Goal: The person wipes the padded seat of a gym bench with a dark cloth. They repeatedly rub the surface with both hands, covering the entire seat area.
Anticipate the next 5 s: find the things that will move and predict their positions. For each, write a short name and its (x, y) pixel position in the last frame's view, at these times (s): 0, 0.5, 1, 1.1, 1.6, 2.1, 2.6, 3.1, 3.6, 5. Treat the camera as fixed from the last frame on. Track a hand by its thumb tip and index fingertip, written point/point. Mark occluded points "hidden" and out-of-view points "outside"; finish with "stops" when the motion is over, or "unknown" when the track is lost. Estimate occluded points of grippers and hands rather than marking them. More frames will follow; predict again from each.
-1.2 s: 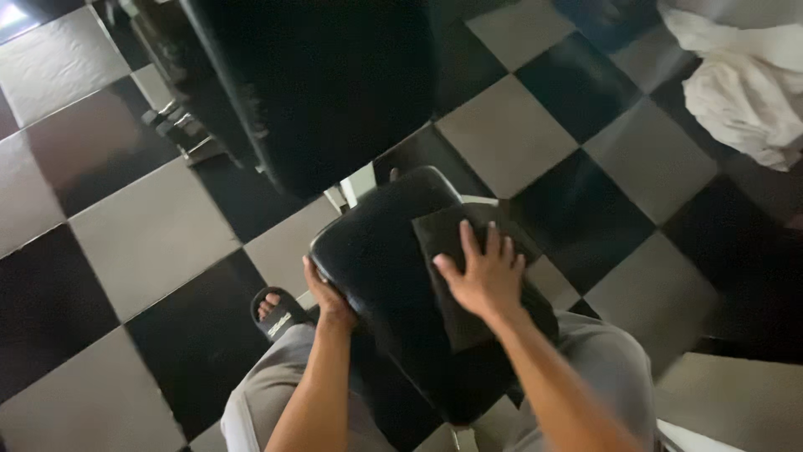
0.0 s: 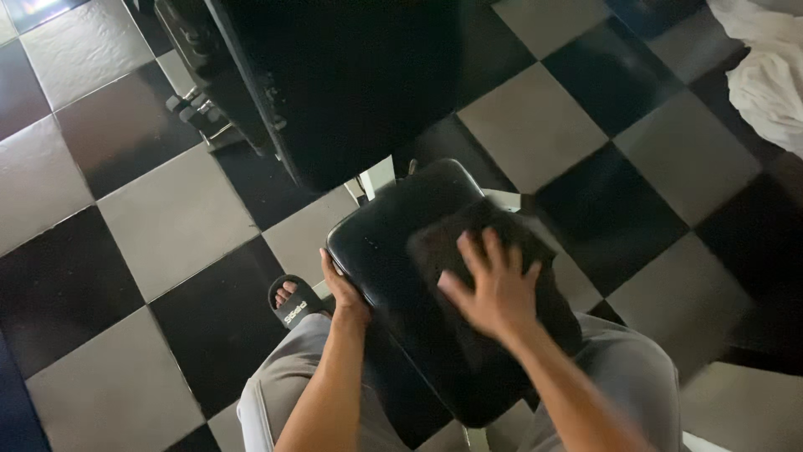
dark cleaning cloth: (489, 279) (430, 315) (408, 302) (413, 309) (406, 282) (460, 231) (457, 234) (448, 228) (433, 240) (413, 257)
right hand: (448, 278)/(464, 238) (397, 336)/(402, 290) (368, 344)/(372, 294) (381, 327)/(382, 288) (364, 322)/(374, 271) (420, 220)/(448, 190) (422, 238)/(438, 197) (408, 244)/(415, 200) (405, 258)/(408, 215) (389, 309)/(384, 264)

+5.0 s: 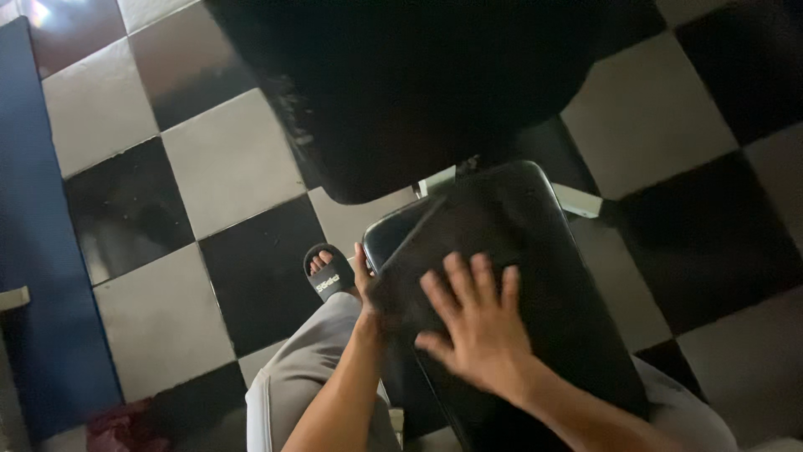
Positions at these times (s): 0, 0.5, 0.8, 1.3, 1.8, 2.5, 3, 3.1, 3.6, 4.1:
dark cleaning cloth: (462, 279) (478, 267) (473, 266) (441, 298) (482, 257) (464, 262) (490, 259) (504, 247) (460, 292) (521, 385)
left hand: (363, 240)/(384, 241) (363, 238)/(394, 245) (364, 238)/(397, 242) (365, 242)/(385, 245) (367, 237)/(383, 240) (370, 221)/(379, 230) (359, 237)/(386, 240) (363, 243)/(387, 253) (370, 231)/(403, 241) (364, 246)/(406, 238)
right hand: (422, 334)/(426, 279) (434, 309)/(447, 254) (445, 302)/(447, 248) (413, 361)/(405, 304) (446, 285)/(450, 239) (428, 310)/(429, 261) (456, 282)/(463, 227) (466, 268)/(483, 213) (426, 336)/(433, 282) (473, 407)/(504, 352)

